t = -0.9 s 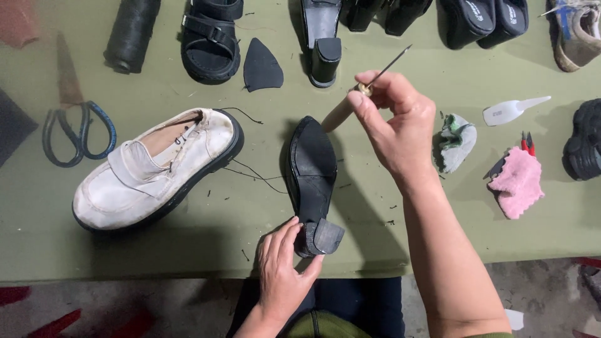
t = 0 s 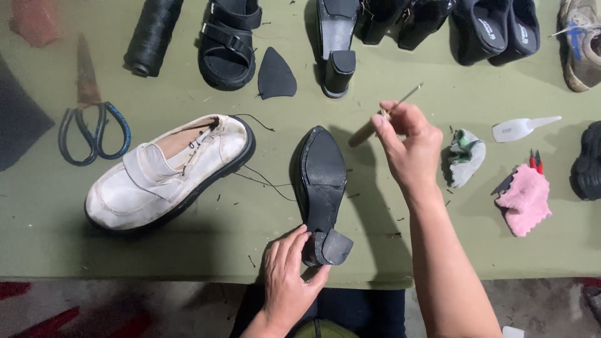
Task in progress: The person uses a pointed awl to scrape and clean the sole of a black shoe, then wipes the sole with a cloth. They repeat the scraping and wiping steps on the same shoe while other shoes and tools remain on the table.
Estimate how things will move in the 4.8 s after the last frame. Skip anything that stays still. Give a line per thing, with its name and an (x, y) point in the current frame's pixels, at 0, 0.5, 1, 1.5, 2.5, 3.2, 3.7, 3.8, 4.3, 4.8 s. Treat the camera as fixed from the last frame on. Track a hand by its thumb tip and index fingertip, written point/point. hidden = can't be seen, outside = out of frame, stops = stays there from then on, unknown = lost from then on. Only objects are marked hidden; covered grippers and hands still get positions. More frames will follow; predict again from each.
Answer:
wooden-handled awl: (381, 118) (383, 157) (373, 155) (354, 142) (358, 127) (357, 104) (375, 117) (385, 133) (377, 163) (425, 170)
right hand: (377, 117)/(387, 125) (380, 157)/(387, 157) (368, 156)/(376, 156) (346, 144)/(352, 131) (346, 128)/(353, 116) (349, 103)/(356, 87) (371, 111)/(379, 116) (382, 126)/(389, 134) (370, 162)/(380, 165) (425, 161)/(428, 151)

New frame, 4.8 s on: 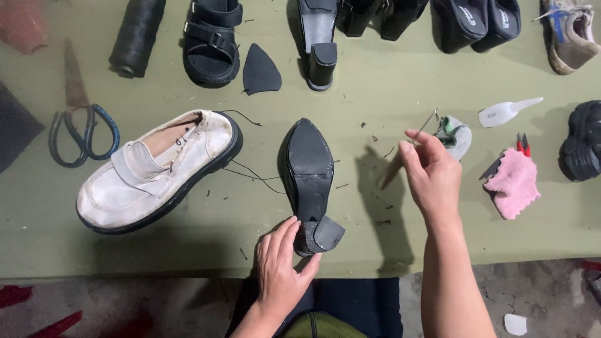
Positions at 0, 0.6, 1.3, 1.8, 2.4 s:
wooden-handled awl: (404, 153) (401, 176) (393, 177) stops
right hand: (405, 144)/(408, 136) (396, 165)/(411, 169) (390, 169)/(402, 165) (336, 252)/(344, 216) (320, 251)/(330, 219)

